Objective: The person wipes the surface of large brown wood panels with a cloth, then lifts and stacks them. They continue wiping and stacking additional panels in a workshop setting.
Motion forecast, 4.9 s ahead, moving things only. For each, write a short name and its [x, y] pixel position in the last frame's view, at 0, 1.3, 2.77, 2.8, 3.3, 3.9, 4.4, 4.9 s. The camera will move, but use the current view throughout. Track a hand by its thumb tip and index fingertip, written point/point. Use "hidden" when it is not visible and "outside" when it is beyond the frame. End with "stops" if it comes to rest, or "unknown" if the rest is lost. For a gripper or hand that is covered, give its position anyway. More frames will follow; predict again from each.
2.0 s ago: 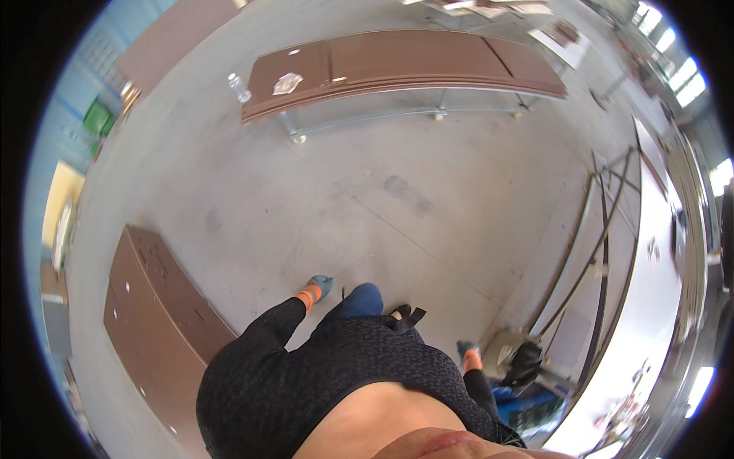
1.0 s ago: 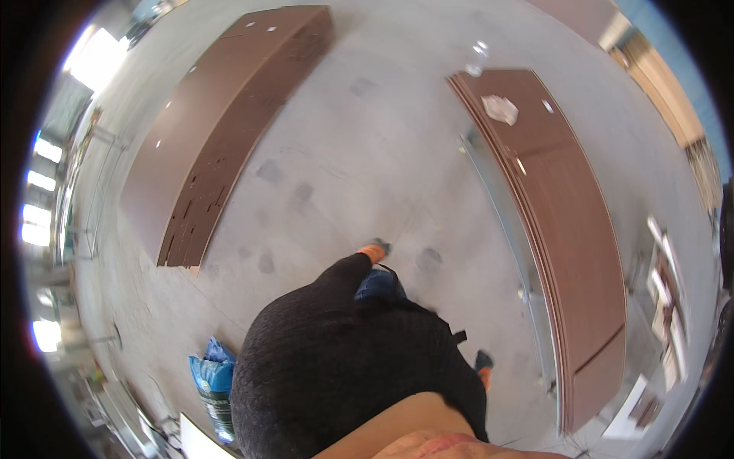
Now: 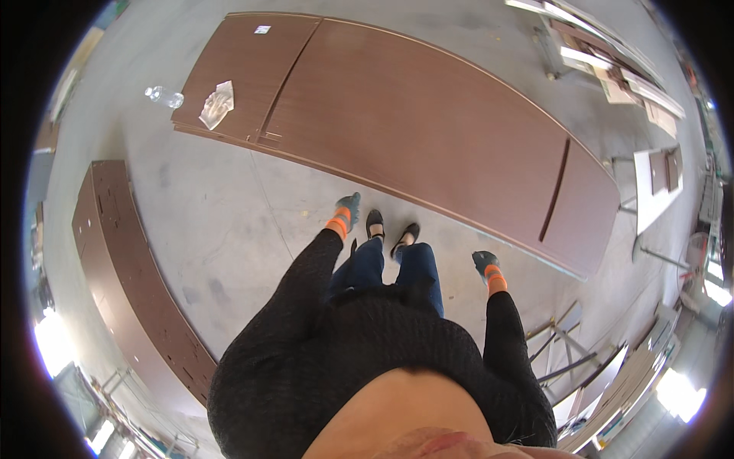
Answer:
large brown wood panel with notched corner: [419, 124] [458, 121] [487, 135] [495, 141] [555, 289] [526, 425] [509, 441] [493, 455]
left hand: [360, 193]/[361, 202] [356, 186]/[372, 192] [349, 202]/[369, 211] [347, 204]/[368, 213] [385, 193]/[400, 206] [494, 307]/[482, 310] [517, 374]/[500, 371] [510, 395]/[496, 388]
right hand: [472, 253]/[473, 255] [492, 98]/[503, 91] [525, 98]/[535, 114] [531, 102]/[540, 119] [603, 240]/[595, 249] [536, 426]/[527, 427] outside outside

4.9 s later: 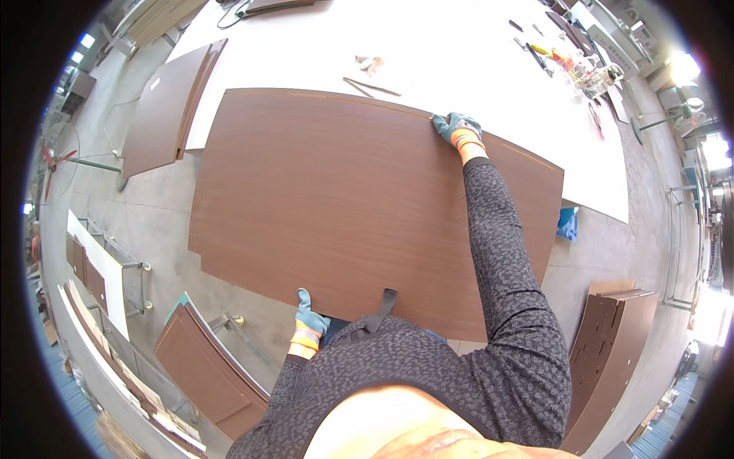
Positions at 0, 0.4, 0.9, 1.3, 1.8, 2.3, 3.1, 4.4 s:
large brown wood panel with notched corner: [369, 207] [393, 139] [363, 162] [381, 125] [398, 108] [375, 112] [421, 218] [421, 218]
beige wiping cloth: [369, 64] [369, 64] [354, 75] [410, 49] [446, 32] [449, 27] [249, 252] outside
left hand: [300, 289]/[320, 287] [320, 276]/[338, 275] [327, 270]/[341, 272] [346, 230]/[357, 233] [367, 201]/[375, 208] [381, 226]/[387, 218] [305, 229]/[272, 261] outside
right hand: [434, 117]/[451, 120] [435, 100]/[448, 106] [368, 76]/[370, 72] [422, 33]/[426, 36] outside/[455, 1] [457, 10]/[458, 15] [255, 211]/[253, 210] outside

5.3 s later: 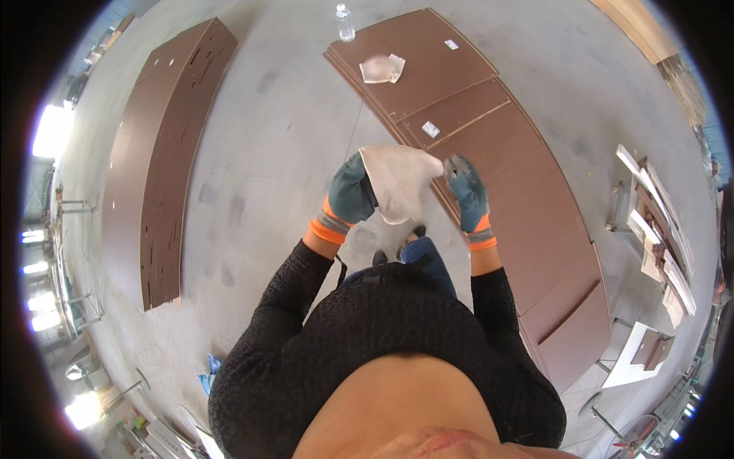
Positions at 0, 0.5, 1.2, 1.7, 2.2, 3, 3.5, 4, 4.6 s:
beige wiping cloth: [399, 180] [410, 75] [424, 70] [434, 101] [453, 213] [480, 390] [488, 449] outside outside
clear plastic bottle with white cap: [345, 24] [345, 24] [344, 32] [349, 29] [456, 94] [522, 410] outside outside outside
left hand: [377, 177]/[387, 153] [370, 58]/[387, 61] [351, 27]/[341, 28] [360, 22]/[344, 19] [460, 95]/[463, 77] [498, 406]/[513, 410] outside outside outside
right hand: [452, 172]/[445, 159] [430, 67]/[414, 66] [435, 68]/[429, 71] [446, 102]/[441, 106] [468, 220]/[464, 214] [482, 385]/[488, 380] [484, 444]/[488, 442] outside outside

